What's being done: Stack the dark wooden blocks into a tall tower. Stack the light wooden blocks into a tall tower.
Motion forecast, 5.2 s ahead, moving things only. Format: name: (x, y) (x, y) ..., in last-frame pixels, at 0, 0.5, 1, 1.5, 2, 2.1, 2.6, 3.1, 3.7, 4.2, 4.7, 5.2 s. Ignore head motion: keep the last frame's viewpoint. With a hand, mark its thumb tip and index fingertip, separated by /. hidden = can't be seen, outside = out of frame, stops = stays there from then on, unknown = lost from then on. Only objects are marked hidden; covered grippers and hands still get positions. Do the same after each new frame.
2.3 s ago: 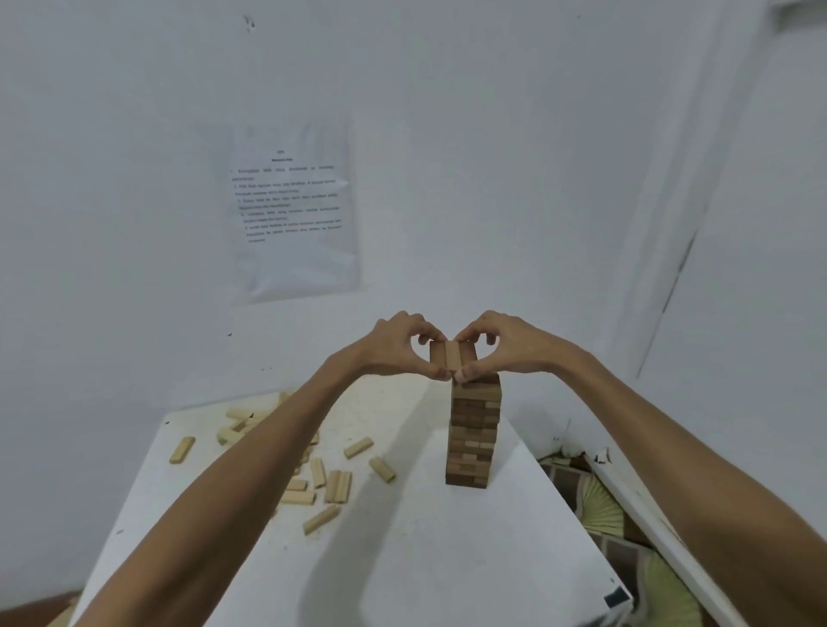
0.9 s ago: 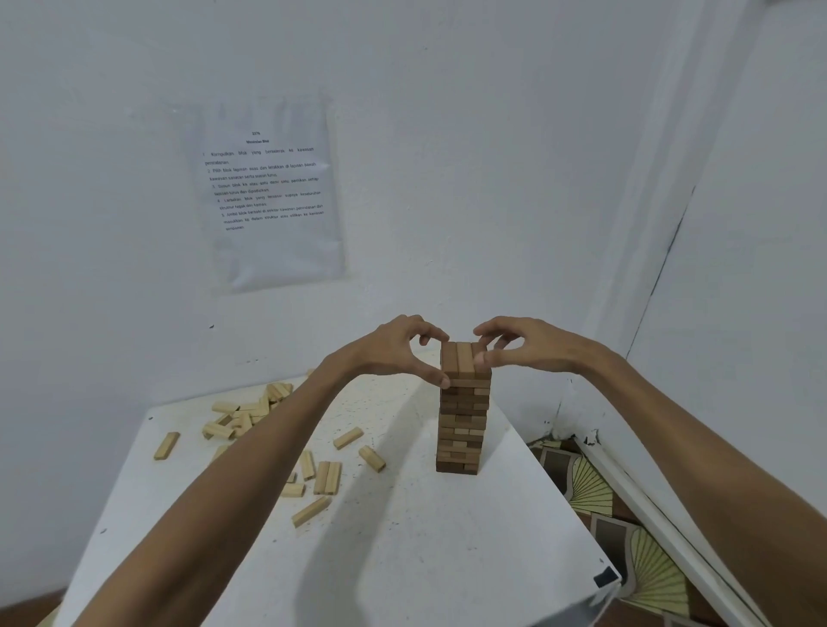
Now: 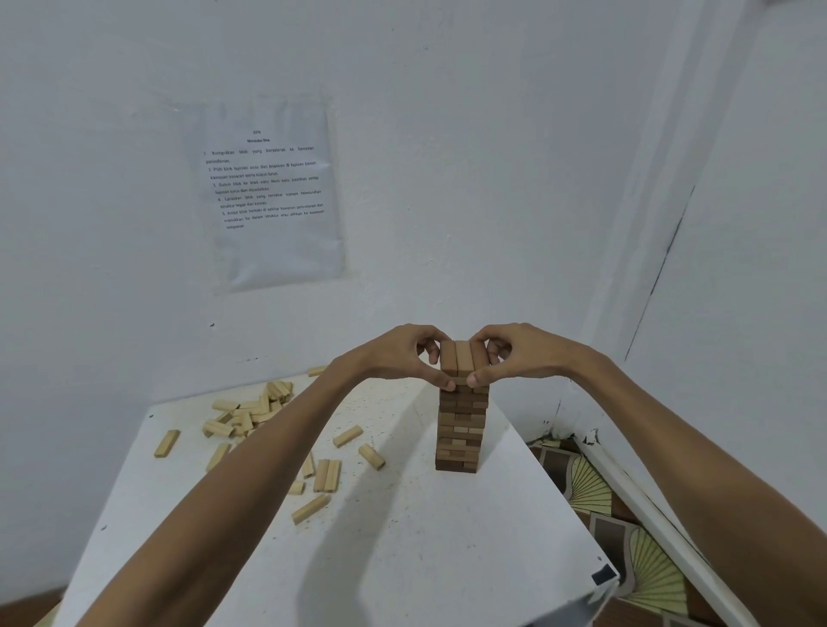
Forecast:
row of three light wooden blocks: (320, 480) (320, 480) (320, 480) (320, 480) (320, 480) (320, 480) (320, 480) (320, 480) (319, 488) (324, 488) (337, 549) (335, 555)
left hand: (452, 384)/(452, 350) (453, 383)/(453, 352) (453, 383)/(451, 354) (452, 382)/(451, 353) (451, 386)/(452, 350) (448, 389)/(449, 346) (402, 350)/(400, 349) (303, 452)/(302, 436) (298, 515)/(300, 499) (289, 514)/(289, 504) (298, 542)/(302, 541) (311, 577)/(302, 541)
right hand: (471, 377)/(471, 350) (470, 374)/(472, 351) (469, 375)/(472, 350) (469, 374)/(466, 343) (466, 369)/(471, 340) (468, 343)/(476, 335) (425, 326)/(432, 320) (337, 434)/(336, 410) (355, 478)/(323, 472) (342, 491)/(336, 481) (349, 567)/(343, 548) (342, 574)/(341, 527)

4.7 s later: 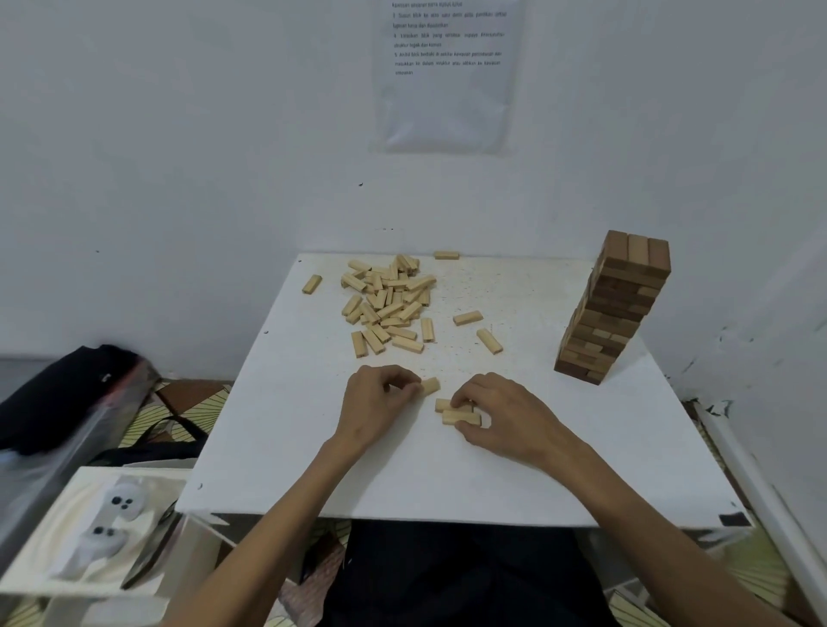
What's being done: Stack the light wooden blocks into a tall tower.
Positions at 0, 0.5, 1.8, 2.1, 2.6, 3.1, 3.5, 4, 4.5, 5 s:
row of three light wooden blocks: (448, 405) (447, 408) (448, 406) (496, 414) (567, 419) stops
left hand: (417, 387)/(420, 386) (427, 415)/(420, 387) (450, 424)/(440, 397) (494, 435)/(491, 403) (555, 436)/(559, 402) (548, 434)/(554, 403) (547, 434)/(554, 404) (548, 435)/(555, 407) (552, 443)/(554, 396) (462, 354)/(465, 348)
right hand: (459, 420)/(456, 404) (454, 422)/(457, 387) (455, 423)/(451, 395) (498, 435)/(498, 401) (562, 441)/(568, 405) (566, 443)/(570, 409) (567, 441)/(570, 408) (567, 442)/(570, 407) (561, 443)/(573, 389) (502, 360)/(501, 344)

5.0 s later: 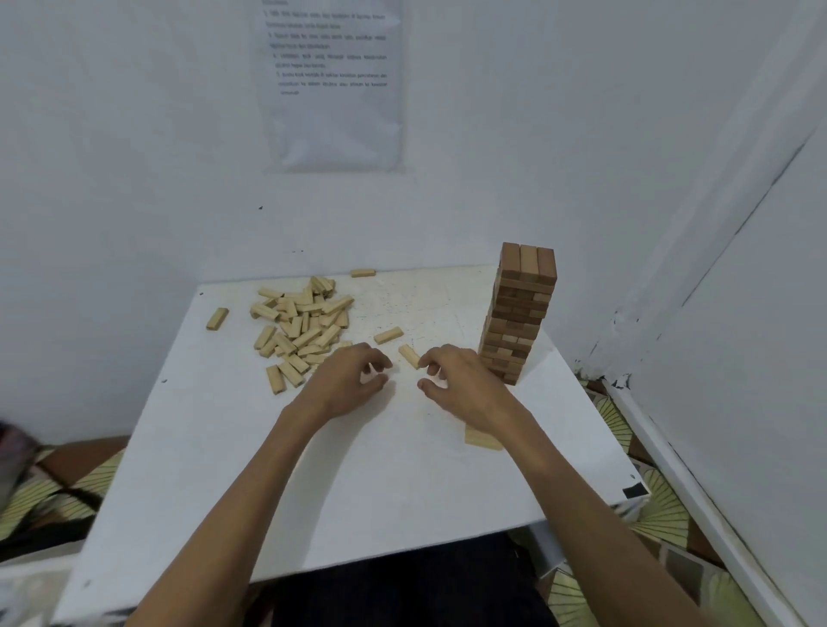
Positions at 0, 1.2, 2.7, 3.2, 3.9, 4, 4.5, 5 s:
row of three light wooden blocks: (388, 335) (384, 350) (375, 432) (376, 433) (460, 421) (474, 420) (486, 422) (486, 424)
left hand: (384, 376)/(387, 368) (351, 358)/(345, 335) (372, 459)/(371, 412) (376, 453)/(371, 417) (457, 442)/(458, 402) (473, 440)/(470, 401) (481, 442)/(481, 403) (484, 444)/(482, 406)
right hand: (422, 377)/(421, 360) (399, 365)/(392, 328) (383, 457)/(373, 403) (379, 454)/(376, 414) (463, 442)/(462, 402) (477, 444)/(476, 402) (487, 444)/(487, 408) (488, 445)/(489, 411)

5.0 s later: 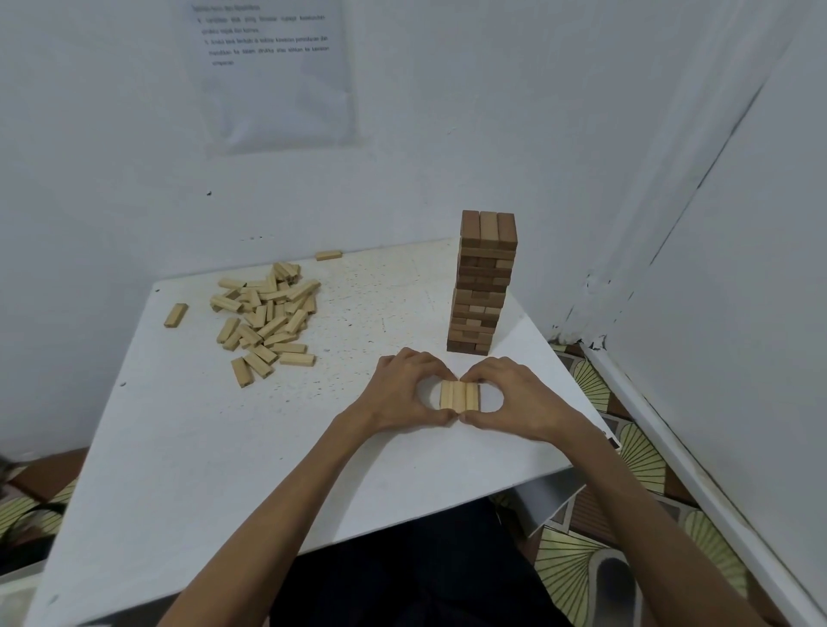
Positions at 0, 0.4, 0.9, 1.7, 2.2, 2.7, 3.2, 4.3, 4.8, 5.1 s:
row of three light wooden blocks: (296, 358) (296, 358) (296, 358) (296, 358) (296, 358) (291, 359) (303, 369) (325, 407) (330, 404) (331, 403)
left hand: (457, 415)/(454, 379) (455, 416)/(451, 380) (456, 418)/(452, 380) (383, 395)/(378, 361) (275, 388)/(272, 372) (269, 381)/(259, 372) (274, 387)/(264, 369) (336, 435)/(294, 403) (324, 423)/(319, 387) (322, 426)/(310, 398)
right hand: (462, 417)/(461, 383) (461, 416)/(462, 384) (458, 416)/(461, 383) (397, 395)/(390, 360) (309, 384)/(302, 362) (304, 367)/(300, 356) (308, 384)/(310, 357) (337, 415)/(323, 383) (338, 418)/(323, 387) (336, 420)/(329, 389)

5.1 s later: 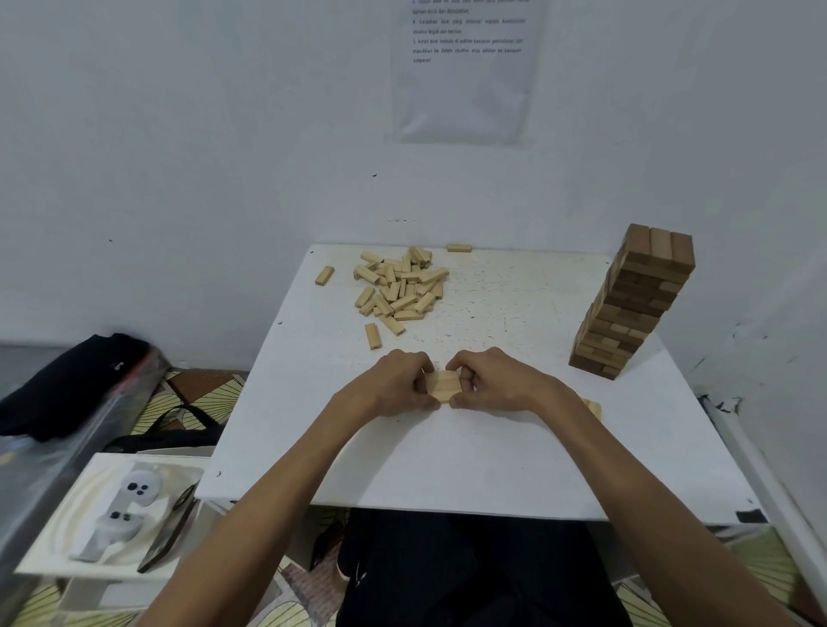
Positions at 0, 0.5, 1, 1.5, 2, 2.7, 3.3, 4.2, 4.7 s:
row of three light wooden blocks: (445, 385) (472, 381) (562, 390) (586, 407) stops
left hand: (438, 403)/(430, 375) (465, 401)/(461, 367) (551, 408)/(553, 372) (575, 427)/(576, 389) (575, 426)/(574, 389) (572, 428)/(572, 393) (566, 427)/(572, 395) (561, 433)/(572, 394) (549, 408)/(554, 364)
right hand: (451, 401)/(448, 371) (478, 398)/(477, 367) (564, 410)/(567, 377) (586, 430)/(592, 398) (586, 430)/(593, 398) (585, 431)/(593, 401) (587, 434)/(593, 402) (584, 449)/(590, 387) (567, 410)/(578, 367)

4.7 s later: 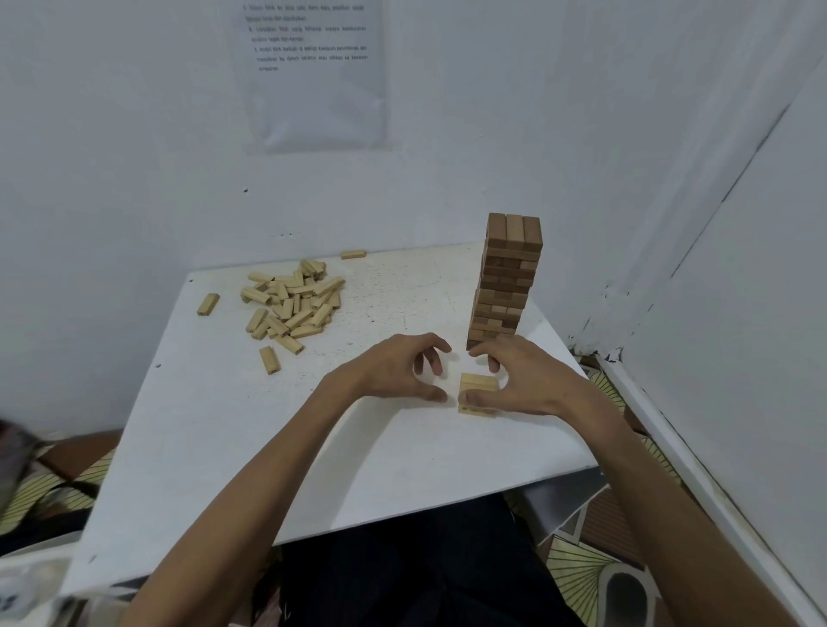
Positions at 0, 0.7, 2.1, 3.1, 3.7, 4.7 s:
row of three light wooden blocks: (289, 344) (289, 344) (300, 352) (338, 390) (344, 390) (416, 372)
left hand: (448, 396)/(449, 353) (286, 372)/(279, 356) (288, 375)/(275, 346) (313, 401)/(324, 358) (340, 409)/(336, 370) (416, 391)/(416, 358)
right hand: (462, 394)/(470, 351) (329, 366)/(327, 342) (305, 358)/(309, 330) (357, 390)/(352, 360) (350, 410)/(342, 373) (424, 393)/(419, 360)

